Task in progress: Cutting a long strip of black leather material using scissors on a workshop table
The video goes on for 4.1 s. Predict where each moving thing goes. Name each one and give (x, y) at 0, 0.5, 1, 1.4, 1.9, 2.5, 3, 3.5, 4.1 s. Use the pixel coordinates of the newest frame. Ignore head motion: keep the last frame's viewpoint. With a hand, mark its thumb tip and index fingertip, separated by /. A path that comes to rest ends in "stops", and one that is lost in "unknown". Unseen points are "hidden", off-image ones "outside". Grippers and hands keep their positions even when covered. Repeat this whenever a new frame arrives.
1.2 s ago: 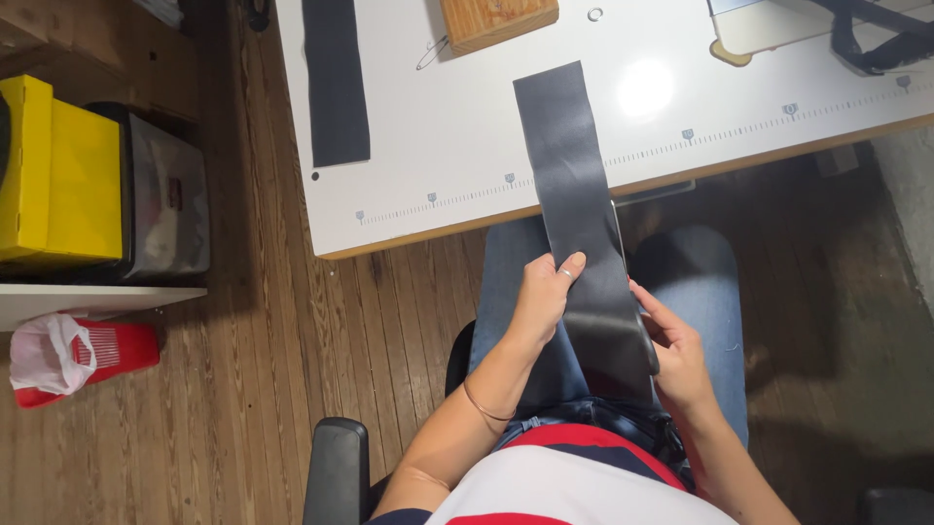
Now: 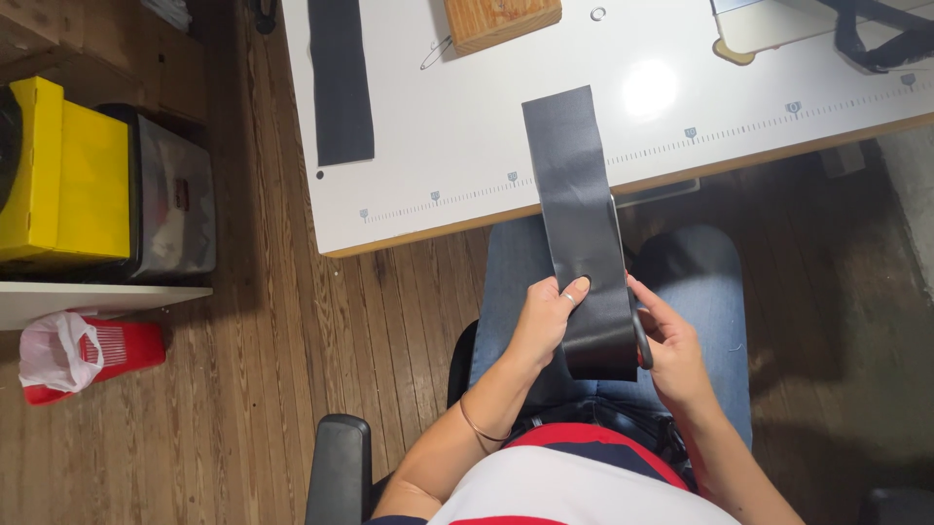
long black leather strip: (581, 241) (583, 248) (588, 259) (588, 264) (589, 268) (591, 275) (593, 287) (592, 287) (544, 204)
gray-handled scissors: (630, 290) (628, 289) (632, 287) (631, 290) (630, 287) (629, 286) (629, 285) (628, 285) (583, 198)
left hand: (575, 282)/(574, 297) (556, 233)/(556, 252) (575, 262)/(572, 281) (573, 267)/(573, 284) (578, 283)/(575, 300) (577, 296)/(576, 312) (580, 312)/(578, 327) (575, 237)/(571, 256) (525, 162)/(528, 184)
right hand: (624, 336)/(632, 286) (627, 337)/(634, 287) (622, 325)/(632, 275) (622, 336)/(632, 288) (620, 331)/(629, 279) (615, 327)/(625, 276) (616, 326)/(627, 275) (615, 325)/(628, 273) (576, 241)/(584, 184)

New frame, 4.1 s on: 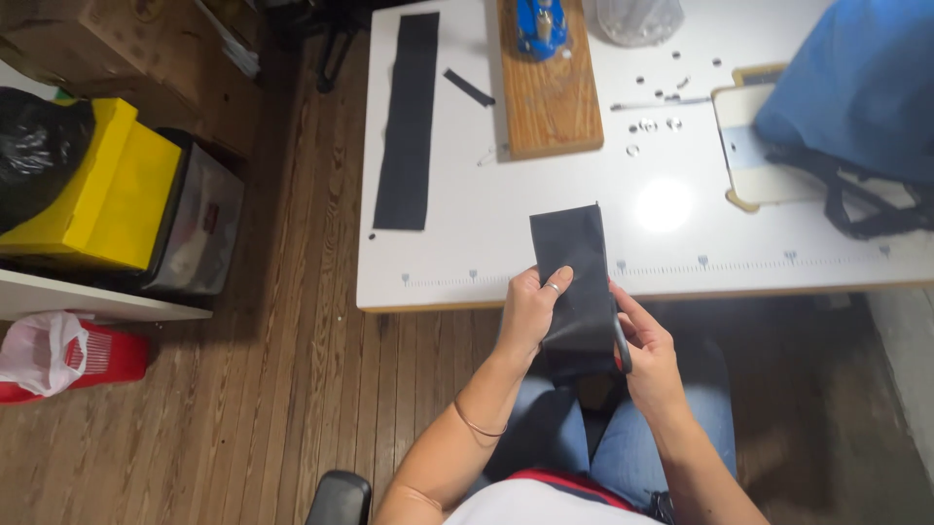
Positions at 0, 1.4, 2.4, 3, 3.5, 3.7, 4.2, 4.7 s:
long black leather strip: (579, 303) (517, 147) (518, 149) (519, 161) (542, 137) (546, 140) (541, 133) (537, 135)
gray-handled scissors: (613, 303) (536, 103) (542, 110) (593, 94) (644, 121) (592, 124) (584, 122) (578, 121)
left hand: (568, 266)/(568, 283) (491, 79)/(488, 105) (499, 91)/(503, 114) (499, 103)/(502, 123) (528, 82)/(535, 81) (540, 85)/(542, 100) (532, 80)/(536, 93) (528, 82)/(532, 95)
right hand: (603, 340)/(615, 291) (525, 136)/(532, 106) (529, 139)/(538, 98) (573, 131)/(598, 88) (631, 161)/(648, 114) (576, 164)/(590, 114) (568, 160)/(580, 114) (566, 159)/(577, 111)

